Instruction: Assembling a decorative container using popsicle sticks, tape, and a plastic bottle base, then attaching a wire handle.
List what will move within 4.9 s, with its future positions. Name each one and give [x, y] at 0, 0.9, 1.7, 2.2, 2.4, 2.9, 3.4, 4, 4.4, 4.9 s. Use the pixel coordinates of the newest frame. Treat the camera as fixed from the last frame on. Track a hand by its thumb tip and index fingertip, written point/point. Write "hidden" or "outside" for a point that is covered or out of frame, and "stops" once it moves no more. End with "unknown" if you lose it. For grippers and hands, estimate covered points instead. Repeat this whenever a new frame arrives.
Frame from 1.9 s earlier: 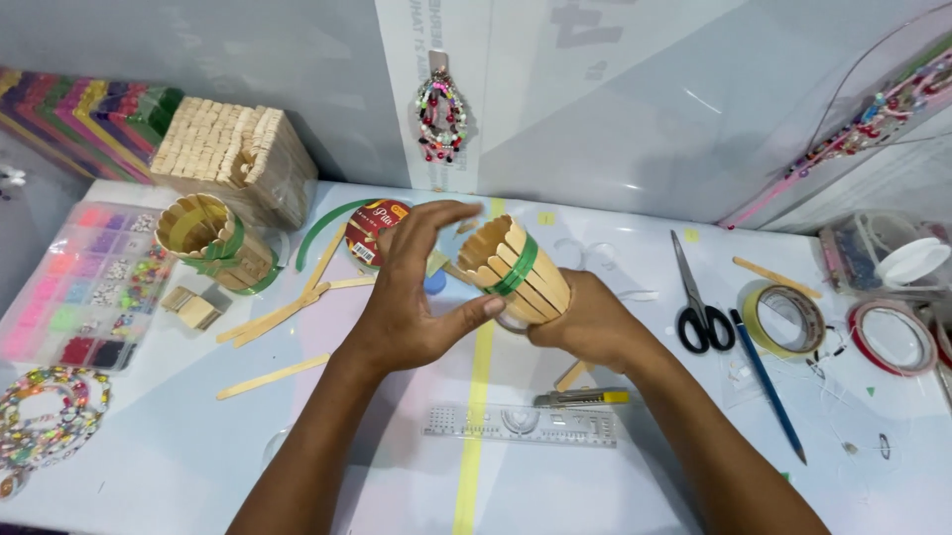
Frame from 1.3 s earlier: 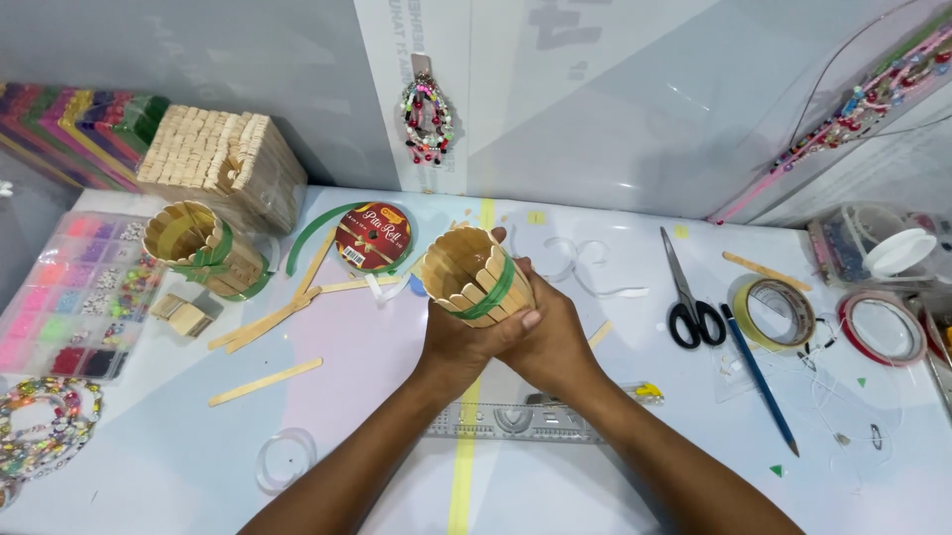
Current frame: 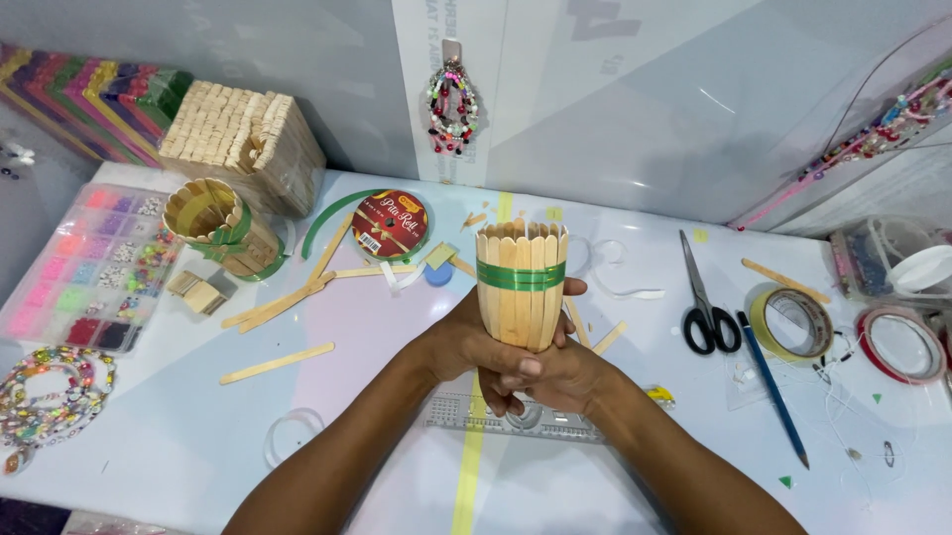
popsicle-stick covered bottle with green ribbon: [521, 288] [475, 255] [518, 277] [510, 292] [513, 292] [516, 288] [553, 263] [491, 353] [484, 301] [433, 245]
left hand: [538, 371]/[579, 285] [520, 319]/[526, 235] [544, 334]/[555, 274] [549, 396]/[557, 276] [554, 374]/[555, 293] [556, 361]/[554, 280] [440, 246]/[468, 188] [510, 336]/[507, 234] [518, 318]/[521, 267] [452, 223]/[454, 202]
right hand: [496, 377]/[509, 380] [524, 359]/[508, 331] [498, 354]/[499, 297] [499, 378]/[488, 309] [493, 376]/[482, 312] [499, 364]/[489, 316] [514, 343]/[505, 302] [544, 318]/[519, 303] [586, 288]/[575, 210] [723, 383]/[704, 369]

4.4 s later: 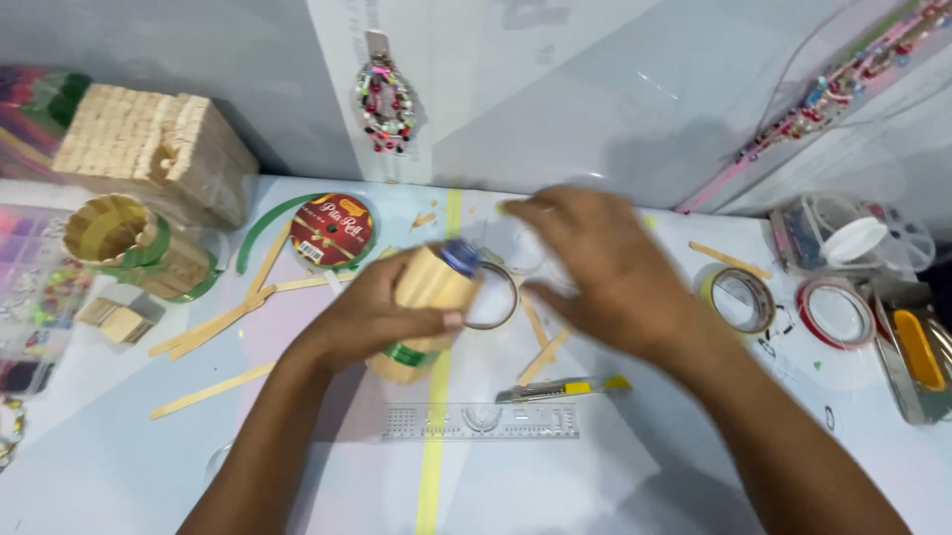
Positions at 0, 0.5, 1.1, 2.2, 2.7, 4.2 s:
popsicle-stick covered bottle with green ribbon: [427, 308] [365, 254] [360, 265] [366, 275] [370, 280] [409, 266]
left hand: [462, 323]/[464, 269] [380, 230]/[385, 206] [376, 247]/[386, 223] [390, 264]/[395, 240] [395, 266]/[392, 248] [436, 253]/[436, 222]
right hand: [531, 285]/[510, 207] [675, 363]/[657, 351] [656, 367]/[652, 361] [675, 362]/[653, 339] [668, 350]/[668, 347] [713, 372]/[704, 360]

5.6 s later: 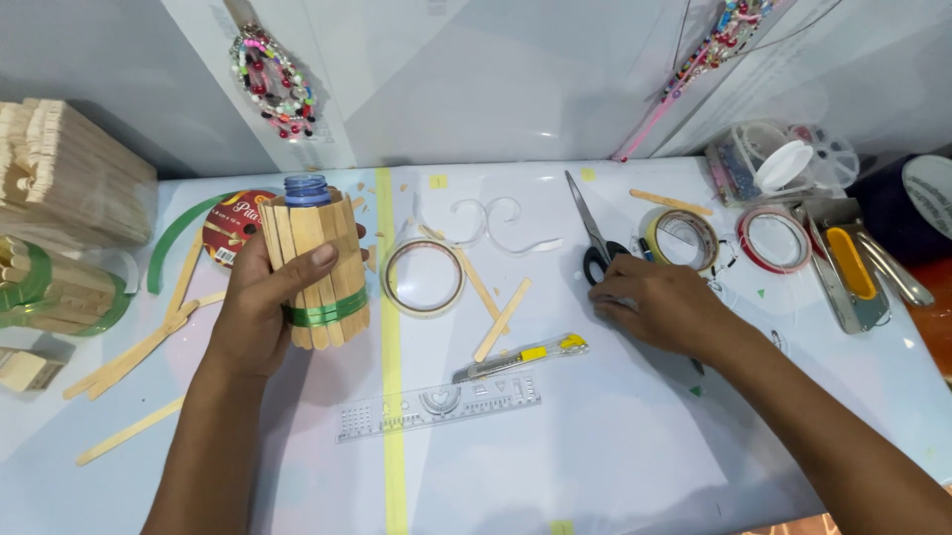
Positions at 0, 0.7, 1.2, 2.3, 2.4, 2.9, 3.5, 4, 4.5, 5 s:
popsicle-stick covered bottle with green ribbon: [315, 267] [312, 266] [320, 271] [316, 271] [315, 272] [318, 275] [325, 275] [359, 316] [400, 353] [399, 355]
blue pencil: [672, 312] [672, 312] [672, 312] [646, 316] [651, 319] [514, 236] stops
clear plastic set square: hidden [643, 299] [647, 307] [528, 256] stops
thin white string: hidden [748, 324] [748, 324] [748, 324] [748, 324] [748, 324] [632, 310] [590, 250] [467, 260] [466, 261]
left hand: [330, 249]/[341, 204] [326, 248]/[335, 200] [333, 255]/[343, 206] [336, 249]/[340, 222] [340, 251]/[343, 222] [340, 252]/[345, 226] [339, 260]/[345, 208] [362, 317]/[394, 252] [411, 390]/[448, 267] [404, 381]/[447, 254]
right hand: [603, 308]/[594, 296] [653, 269]/[645, 269] [641, 322]/[638, 312] [639, 306]/[654, 306] [638, 313]/[655, 316] [592, 235]/[592, 223] [633, 311]/[629, 309] [595, 247]/[592, 259] [484, 265]/[474, 271] [479, 265]/[467, 271]

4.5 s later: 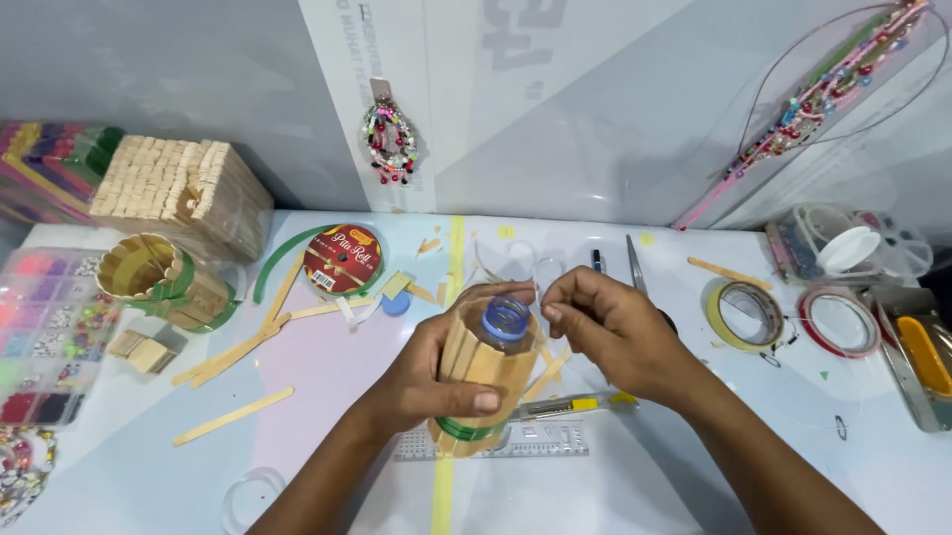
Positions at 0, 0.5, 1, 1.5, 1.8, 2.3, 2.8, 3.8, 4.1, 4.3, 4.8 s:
popsicle-stick covered bottle with green ribbon: [483, 374] [483, 376] [444, 344] [424, 342] [443, 351] [460, 330] [464, 342] [463, 334] stops
thin white string: [544, 302] [542, 303] [596, 295] [552, 314] [505, 302] [480, 308] [461, 315] stops
left hand: [494, 407]/[528, 306] [489, 398]/[528, 294] [439, 350]/[481, 267] [413, 346]/[469, 251] [438, 371]/[496, 260] [485, 324]/[460, 241] [437, 285]/[456, 246] [440, 281]/[442, 293] [438, 282]/[442, 295] [434, 277]/[440, 292] [443, 279]/[445, 294]
right hand: [554, 309]/[544, 313] [548, 308]/[537, 313] [607, 293]/[589, 283] [554, 319]/[543, 277] [515, 316]/[501, 303] [514, 324]/[505, 316] [485, 317]/[484, 308] [476, 314]/[479, 302] stops

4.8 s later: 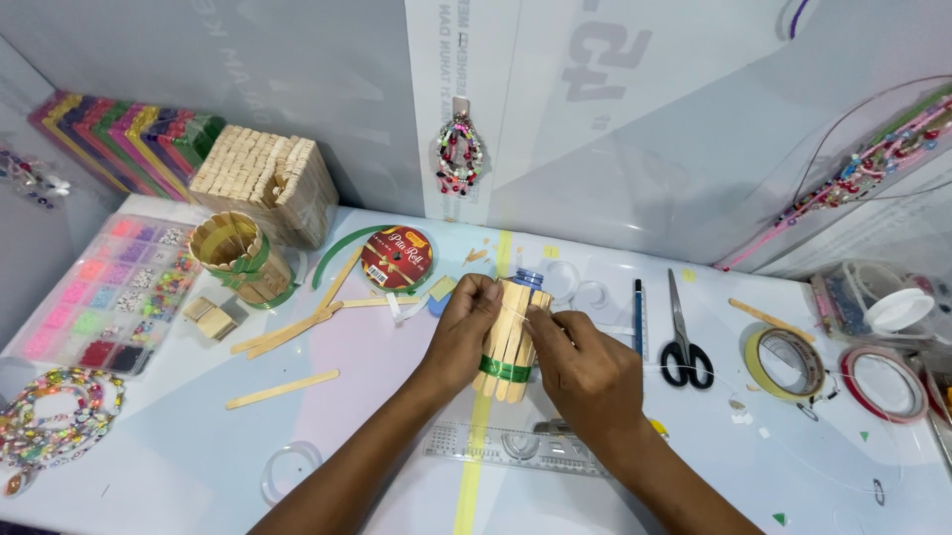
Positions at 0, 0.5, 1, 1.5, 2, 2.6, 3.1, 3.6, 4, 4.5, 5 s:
popsicle-stick covered bottle with green ribbon: [512, 337] [515, 338] [512, 340] [500, 330] [516, 347] [511, 348] [513, 338] [528, 381] [554, 395] [570, 395] [567, 390]
thin white string: [522, 314] [524, 304] [524, 304] [533, 305] [541, 347] [540, 319] [539, 318] [536, 358] [567, 340] [577, 346] [582, 367]
left hand: [498, 287]/[496, 302] [491, 286]/[498, 303] [499, 291]/[499, 304] [470, 274]/[477, 287] [506, 278]/[511, 287] [494, 301]/[504, 306] [487, 278]/[488, 300] [531, 320]/[535, 334] [567, 359]/[555, 362] [580, 363]/[570, 363] [570, 356]/[565, 355]
right hand: [532, 322]/[536, 311] [542, 316]/[538, 302] [536, 318]/[536, 307] [555, 316]/[543, 310] [574, 337]/[559, 331] [566, 341]/[556, 332] [576, 330]/[562, 324] [572, 334]/[564, 336] [578, 327]/[582, 337] [582, 333]/[584, 357] [603, 371]/[585, 381]

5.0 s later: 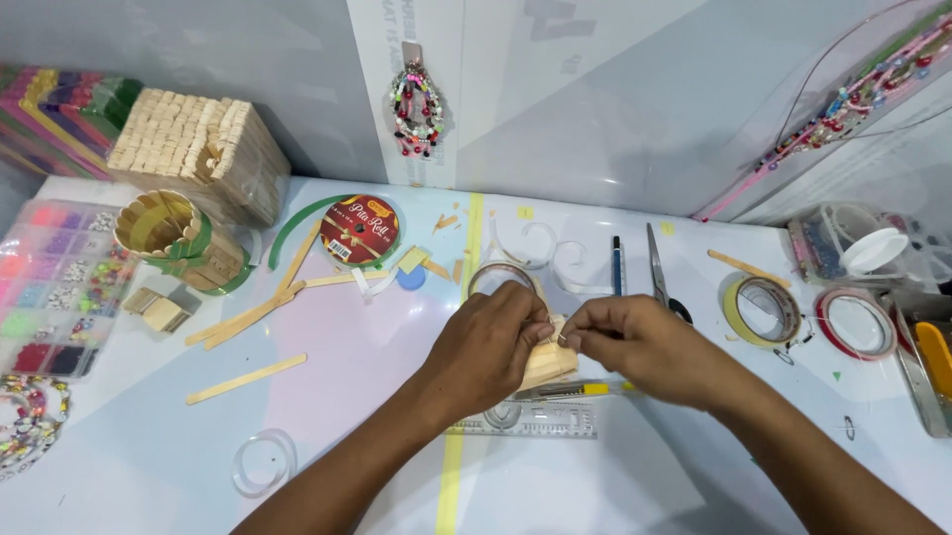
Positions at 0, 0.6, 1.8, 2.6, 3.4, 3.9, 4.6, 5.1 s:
popsicle-stick covered bottle with green ribbon: [541, 361] [509, 353] [482, 352] [485, 352] [487, 356] [485, 358] [493, 354] [511, 308]
thin white string: [556, 336] [519, 336] [492, 346] [478, 354] [477, 357] [474, 370] [488, 366] [524, 393]
left hand: [543, 326]/[538, 324] [496, 294]/[494, 295] [461, 259]/[470, 282] [467, 256]/[470, 279] [467, 257]/[465, 276] [474, 255]/[467, 277] [468, 252]/[463, 277] [459, 247]/[464, 260]
right hand: [578, 339]/[560, 349] [543, 369]/[532, 366] [526, 381]/[508, 374] [511, 400]/[495, 403] [512, 409]/[494, 410] [516, 427]/[498, 430] [531, 423]/[517, 426] [547, 412]/[532, 427]

